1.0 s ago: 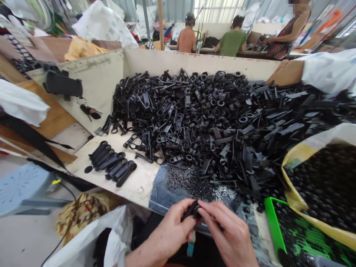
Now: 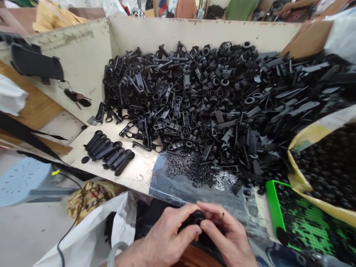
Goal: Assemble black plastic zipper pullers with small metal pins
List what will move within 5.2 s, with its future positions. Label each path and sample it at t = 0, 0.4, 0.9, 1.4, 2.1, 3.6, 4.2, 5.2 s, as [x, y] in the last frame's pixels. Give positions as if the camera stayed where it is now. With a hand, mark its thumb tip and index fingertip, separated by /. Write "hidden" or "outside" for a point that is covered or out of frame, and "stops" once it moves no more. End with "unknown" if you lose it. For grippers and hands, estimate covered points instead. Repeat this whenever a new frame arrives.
black plastic puller with ring end: [194, 219] [187, 205] [186, 203] [181, 209] [177, 205] [170, 185] [172, 188] [176, 189]
thin metal pick tool: [222, 216] [210, 202] [210, 195] [202, 204] [199, 199] [207, 186] [208, 195] [206, 205]
left hand: [198, 228]/[209, 216] [183, 213]/[189, 198] [194, 213]/[193, 207] [188, 218]/[186, 209] [181, 211]/[181, 206] [185, 184]/[181, 180] [189, 187]/[184, 180] [194, 187]/[187, 179]
right hand: [202, 219]/[196, 208] [194, 207]/[190, 198] [195, 196]/[187, 193] [185, 209]/[180, 201] [184, 203]/[180, 193] [189, 188]/[186, 190] [191, 192]/[188, 195] [195, 198]/[191, 197]

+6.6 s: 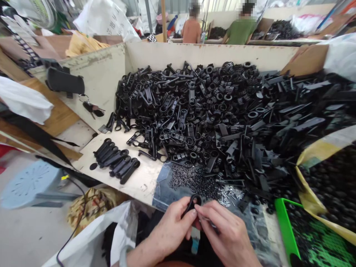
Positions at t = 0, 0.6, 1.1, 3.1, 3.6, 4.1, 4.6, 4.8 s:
black plastic puller with ring end: [191, 205] [189, 203] [189, 203] [188, 201] [186, 201] [175, 189] [186, 197] [187, 197]
thin metal pick tool: hidden [196, 211] [195, 209] [191, 209] [189, 206] [200, 199] [215, 191] [206, 190]
left hand: [200, 210]/[199, 216] [194, 207]/[195, 211] [193, 205]/[193, 217] [194, 203]/[192, 212] [193, 203]/[190, 208] [185, 192]/[180, 189] [195, 192]/[194, 194] [192, 196]/[191, 187]
right hand: [203, 213]/[196, 214] [209, 219]/[196, 219] [209, 217]/[197, 212] [202, 221]/[192, 206] [198, 217]/[189, 205] [224, 213]/[216, 201] [206, 194]/[204, 190] [194, 197]/[194, 187]

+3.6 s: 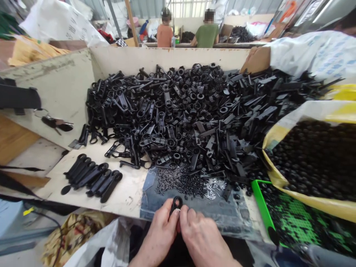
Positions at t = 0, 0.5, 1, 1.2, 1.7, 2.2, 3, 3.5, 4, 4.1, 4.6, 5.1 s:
black plastic puller with ring end: [176, 205] [163, 198] [173, 203] [174, 203] [174, 199] [174, 202] [181, 201] [177, 210] [165, 196] [163, 194] [174, 189] [171, 193]
thin metal pick tool: [179, 210] [189, 201] [200, 190] [192, 191] [193, 190] hidden hidden [220, 187] hidden hidden hidden [211, 198]
flat black plastic cover strip: hidden hidden hidden hidden hidden hidden [216, 186] [197, 193] [182, 205] [187, 203] [183, 199] hidden
left hand: [182, 207]/[181, 212] [172, 197]/[167, 195] [180, 195]/[182, 197] [178, 200]/[179, 190] [176, 203]/[172, 189] [181, 204]/[178, 192] [191, 193]/[187, 189] [181, 194]/[186, 192] [175, 196]/[175, 186] [171, 192]/[173, 184] [178, 192]/[183, 185] [178, 195]/[182, 193]
right hand: [189, 220]/[180, 208] [212, 210]/[204, 199] [192, 195]/[191, 191] [181, 200]/[182, 189] [178, 197]/[180, 190] [195, 199]/[192, 195] [214, 186]/[212, 184] [198, 195]/[199, 197] [191, 210]/[186, 206] [191, 209]/[189, 204] [187, 209]/[184, 199] [186, 205]/[185, 195]

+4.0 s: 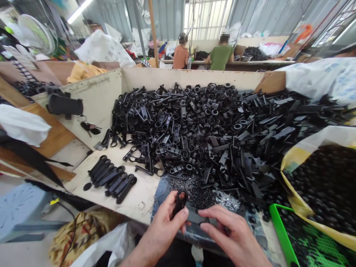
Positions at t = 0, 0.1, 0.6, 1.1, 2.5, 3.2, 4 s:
black plastic puller with ring end: [180, 203] [179, 201] [187, 198] [185, 202] [196, 230] [144, 185] [136, 192]
thin metal pick tool: hidden hidden hidden [224, 212] [206, 221] hidden hidden
left hand: [190, 204]/[187, 196] [186, 200]/[186, 193] [192, 201]/[195, 196] [191, 204]/[194, 203] [199, 239]/[203, 214] [141, 198]/[143, 186] [171, 184]/[179, 188]
right hand: [204, 222]/[198, 218] [204, 221]/[201, 216] [200, 221]/[197, 209] [199, 216]/[197, 206] [189, 235]/[191, 240] [172, 193]/[170, 183] [191, 177]/[189, 181]

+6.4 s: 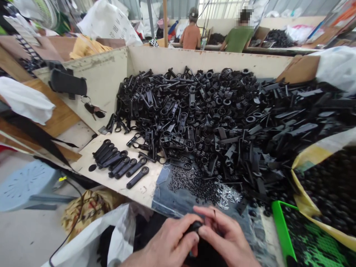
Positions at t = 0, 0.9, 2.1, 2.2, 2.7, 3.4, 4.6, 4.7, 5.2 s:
black plastic puller with ring end: [194, 228] [185, 217] [186, 195] [183, 193] [178, 198] [183, 199] [190, 212] [189, 213] [189, 208]
thin metal pick tool: [215, 216] [202, 209] [212, 207] [213, 207] [211, 208] [219, 211] [205, 216] [204, 217] [199, 212]
left hand: [199, 231]/[207, 229] [192, 223]/[189, 211] [181, 196]/[186, 199] [185, 194]/[186, 198] [189, 199]/[184, 206] [200, 204]/[192, 205] [198, 227]/[196, 213] [198, 227]/[194, 216] [194, 220]/[193, 215]
right hand: [198, 225]/[192, 209] [191, 208]/[183, 204] [204, 199]/[197, 201] [204, 198]/[198, 201] [197, 201]/[191, 204] [201, 207]/[198, 209] [203, 212]/[197, 209] [201, 212]/[195, 209] [200, 212]/[193, 211]

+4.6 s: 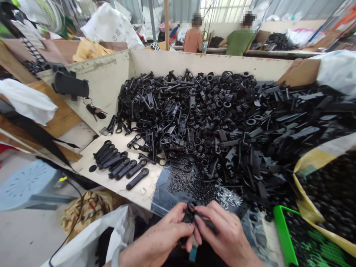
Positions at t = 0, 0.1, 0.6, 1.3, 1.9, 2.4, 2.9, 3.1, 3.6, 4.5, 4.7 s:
black plastic puller with ring end: [189, 215] [188, 216] [188, 211] [183, 202] [184, 203] [181, 203] [167, 190] [175, 196] [181, 205] [189, 204] [187, 203]
thin metal pick tool: [205, 220] [204, 220] [198, 215] [192, 208] [191, 211] [186, 209] [210, 183] [220, 172] [206, 178] hidden hidden
left hand: [197, 231]/[195, 216] [197, 230]/[193, 219] [193, 223]/[192, 218] [189, 203]/[190, 207] [188, 203]/[190, 207] [188, 201]/[186, 205] [180, 194]/[174, 192] [184, 192]/[179, 192] [189, 196]/[189, 197] [193, 197]/[194, 199] [192, 198]/[193, 200]
right hand: [202, 215]/[196, 212] [201, 215]/[194, 212] [200, 216]/[193, 214] [211, 220]/[194, 204] [203, 217]/[189, 209] [202, 225]/[186, 209] [212, 212]/[203, 199] [222, 178]/[217, 174] [212, 180]/[206, 179] [204, 228]/[191, 221] [201, 228]/[190, 218]

